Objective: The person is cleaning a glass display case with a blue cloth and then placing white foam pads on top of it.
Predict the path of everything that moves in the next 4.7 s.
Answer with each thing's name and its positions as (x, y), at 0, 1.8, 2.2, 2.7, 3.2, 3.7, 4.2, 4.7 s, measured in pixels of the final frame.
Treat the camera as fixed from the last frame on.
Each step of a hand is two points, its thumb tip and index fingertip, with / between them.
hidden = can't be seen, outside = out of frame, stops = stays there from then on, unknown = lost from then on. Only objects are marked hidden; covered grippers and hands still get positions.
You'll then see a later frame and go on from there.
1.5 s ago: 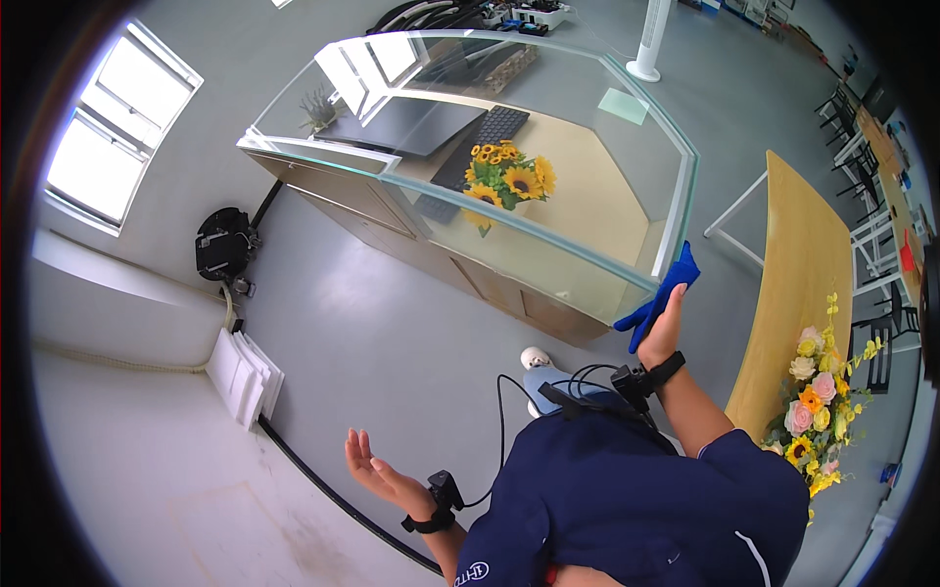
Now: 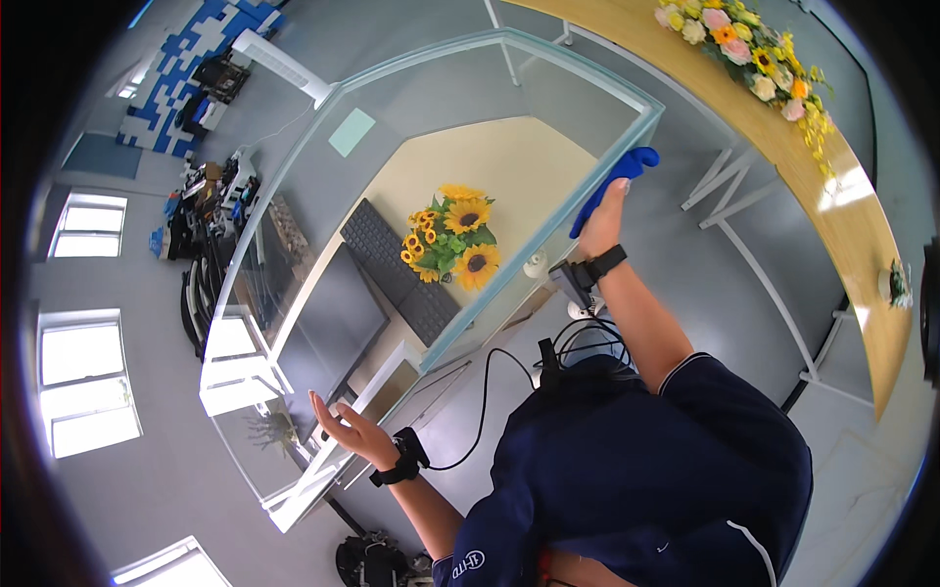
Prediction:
blue cloth: (617, 179) (528, 291) (469, 349) (602, 202) (554, 289) (758, 143) (571, 107) (572, 158)
left hand: (336, 406)/(316, 395) (341, 384)/(325, 377) (346, 381)/(327, 375) (349, 381)/(331, 378) (353, 384)/(331, 381) (349, 380)/(324, 380) (360, 373)/(336, 375) (356, 377)/(342, 379)
right hand: (624, 182)/(605, 164) (538, 272)/(525, 273) (483, 317)/(475, 326) (615, 178)/(593, 179) (572, 255)/(554, 261) (765, 146)/(760, 128) (584, 145)/(574, 108) (494, 297)/(461, 276)

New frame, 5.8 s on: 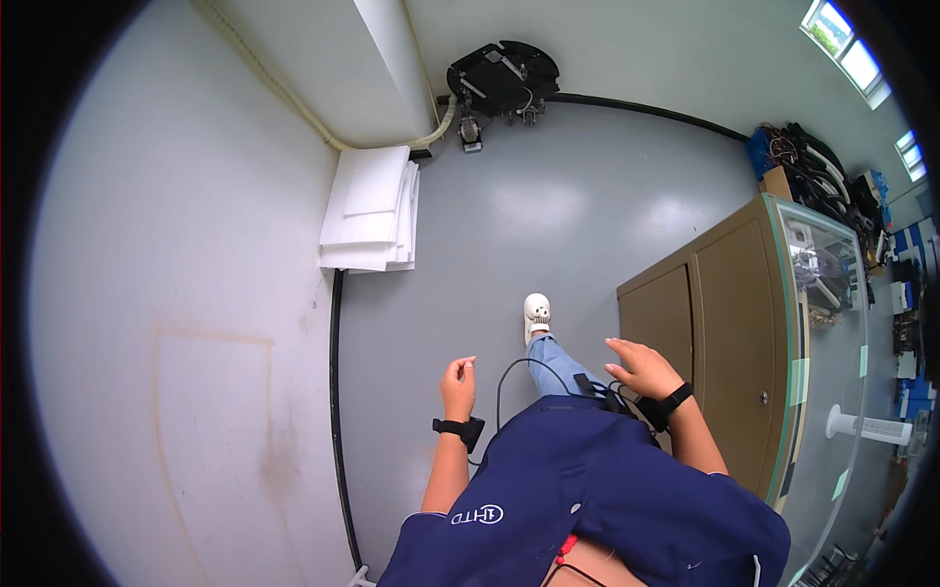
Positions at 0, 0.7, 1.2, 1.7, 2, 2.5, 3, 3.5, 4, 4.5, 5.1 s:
small white foam pad: (373, 182) (373, 182) (373, 182) hidden hidden hidden (401, 63) (519, 121) (847, 383) (867, 330) (845, 329)
large white foam pad: (363, 201) (363, 201) (363, 201) (371, 202) (370, 218) (342, 190) (402, 77) (514, 122) (821, 289) (853, 299) (823, 310)
large white foam pad: hidden hidden hidden hidden hidden hidden (405, 60) (519, 104) hidden hidden hidden
large white foam pad: hidden hidden hidden hidden hidden hidden (416, 85) (528, 124) hidden hidden hidden
left hand: (465, 361)/(470, 360) (361, 289)/(367, 291) (343, 183)/(345, 186) (394, 235)/(395, 243) (417, 295)/(421, 292) (405, 246)/(406, 250) (352, 204)/(334, 205) (459, 119)/(470, 99) (688, 214)/(692, 209) (819, 214)/(813, 220) (813, 226)/(802, 235)
right hand: (611, 367)/(611, 341) (462, 178)/(465, 176) (432, 154)/(442, 158) (404, 176)/(420, 178) (395, 183)/(411, 189) (370, 156)/(377, 156) (438, 83)/(453, 71) (604, 181)/(649, 185) (834, 519)/(837, 522) (854, 437)/(851, 440) (826, 412)/(818, 414)

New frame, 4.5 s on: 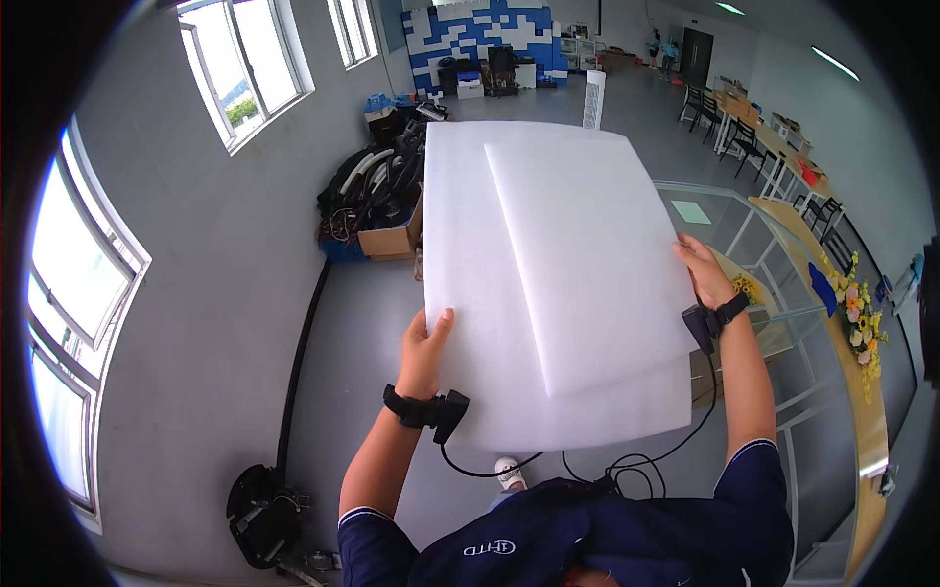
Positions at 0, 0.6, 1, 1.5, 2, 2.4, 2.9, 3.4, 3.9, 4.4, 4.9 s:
small white foam pad: (587, 264) (563, 258) (560, 254) (620, 268) (722, 274) (720, 274) (724, 273) (723, 271) (722, 269) (726, 276) (729, 261)
large white foam pad: (551, 282) (537, 282) (538, 271) (584, 292) (693, 304) (689, 304) (695, 304) (697, 300) (698, 296) (702, 297) (710, 287)
large white foam pad: hidden hidden hidden (460, 263) (526, 276) (529, 273) (523, 270) (523, 269) (523, 270) (524, 272) (518, 267)
left hand: (449, 313)/(451, 309) (447, 287)/(452, 289) (459, 278)/(457, 284) (480, 323)/(470, 289) (473, 383)/(497, 354) (468, 367)/(490, 346) (462, 363)/(475, 342) (463, 361)/(475, 341) (462, 357)/(473, 335) (463, 361)/(467, 333) (492, 375)/(467, 334)
right hand: (673, 247)/(668, 238) (627, 257)/(627, 264) (619, 258)/(619, 260) (670, 263)/(664, 256) (763, 302)/(755, 310) (762, 304)/(755, 310) (770, 300)/(761, 307) unknown

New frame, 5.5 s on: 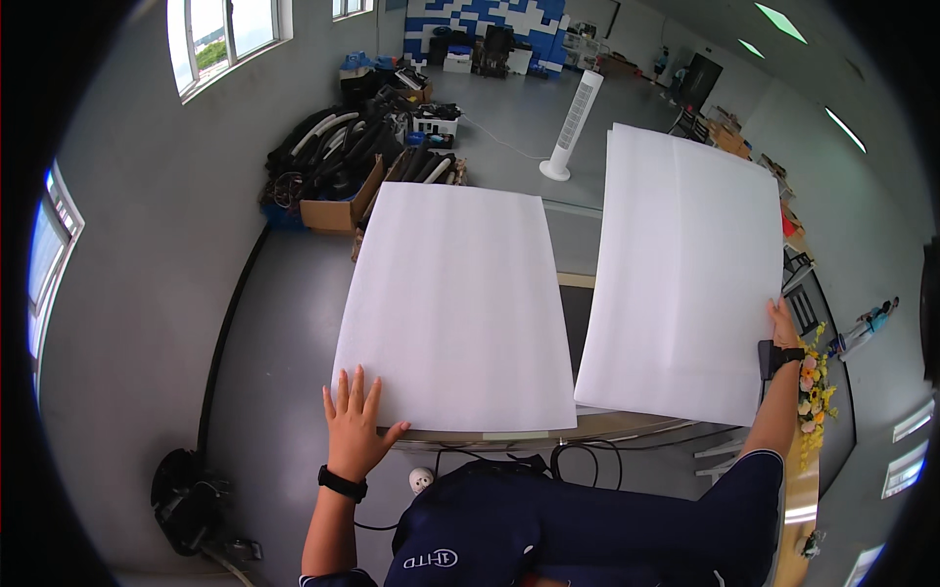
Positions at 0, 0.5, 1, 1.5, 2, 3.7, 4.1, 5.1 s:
small white foam pad: (720, 264) (686, 285) (674, 284) (659, 293) (668, 288) (656, 294) (654, 297) hidden
large white foam pad: (683, 279) (658, 306) (642, 311) (632, 315) (634, 312) (629, 317) (628, 317) (776, 396)
left hand: (404, 425)/(378, 381) (491, 426)/(485, 404) (494, 415)/(488, 399) (490, 424)/(486, 406) stops
right hand: (768, 301)/(768, 289) (737, 295)/(738, 283) (715, 300)/(715, 294) (705, 301)/(702, 292) (710, 301)/(707, 296) (702, 305)/(700, 299) (700, 305)/(697, 297) (800, 497)/(811, 486)

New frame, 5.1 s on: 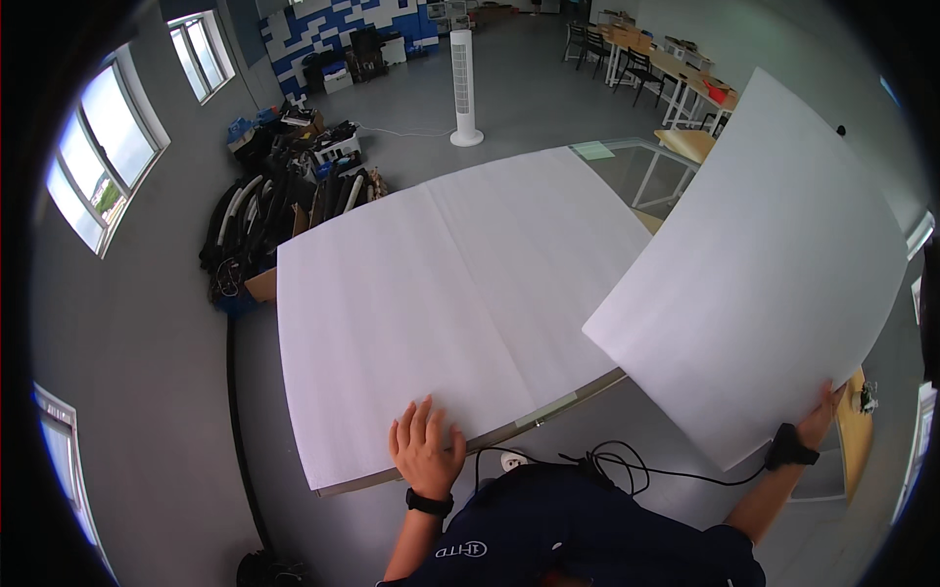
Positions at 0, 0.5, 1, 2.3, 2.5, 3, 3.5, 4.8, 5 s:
small white foam pad: hidden hidden (836, 501) hidden hidden hidden (695, 192) (667, 198) (667, 197)
large white foam pad: (764, 279) (821, 413) (818, 493) (872, 338) (844, 250) (751, 156) (696, 221) (669, 223) (670, 222)
left hand: (452, 428)/(442, 414) (452, 425)/(443, 407) (433, 416)/(428, 395) (704, 332)/(705, 303) (715, 328)/(715, 294) (722, 314)/(704, 266) (711, 318)/(690, 285) (699, 324)/(698, 301) (700, 324)/(696, 301)
right hand: (830, 381)/(839, 363) (831, 515)/(843, 505) (814, 562)/(825, 558) (875, 432)/(887, 416) (872, 355)/(882, 332) (840, 178)/(833, 166) (737, 189)/(726, 181) (705, 190)/(696, 186) (706, 190)/(696, 186)

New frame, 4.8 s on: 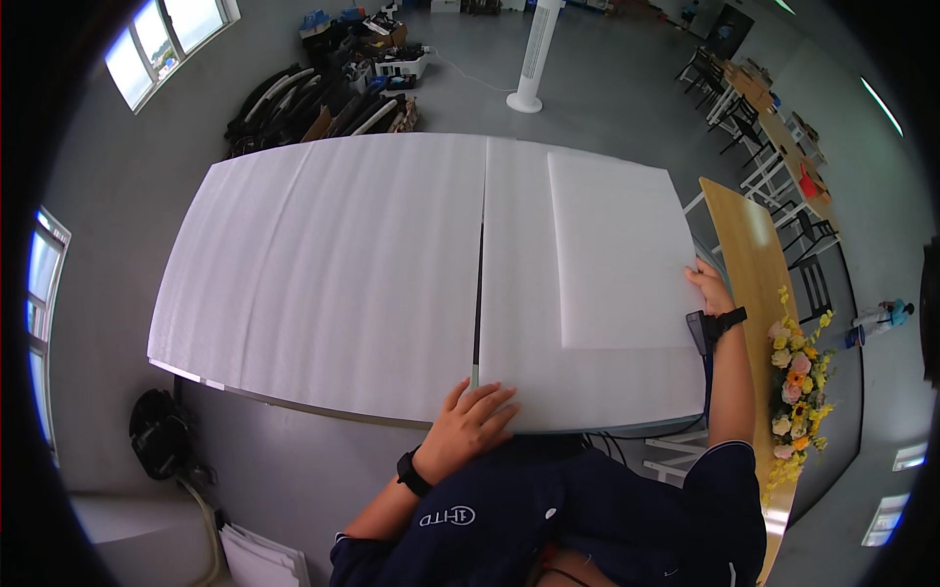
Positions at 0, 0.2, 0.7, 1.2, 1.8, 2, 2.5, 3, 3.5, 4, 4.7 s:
small white foam pad: (621, 252) (622, 251) (622, 250) (621, 247) (621, 248) (620, 247) (619, 246) (605, 250) (609, 255) (607, 253) (606, 269)
left hand: (506, 433)/(517, 406) (504, 433)/(512, 406) (501, 433)/(504, 402) (498, 430)/(498, 397) (494, 429)/(496, 397) (494, 429)/(496, 398) (495, 426)/(497, 403) (494, 429)/(487, 374) (483, 425)/(485, 389) (503, 422)/(487, 393) (505, 418)/(498, 394)
right hand: (685, 269)/(679, 257) (686, 269)/(678, 258) (685, 270)/(678, 260) (684, 271)/(677, 261) (683, 270)/(676, 261) (682, 271)/(676, 262) (680, 272)/(676, 261) (658, 287)/(668, 253) (616, 366)/(619, 320) (606, 347)/(599, 304) (616, 360)/(603, 329)

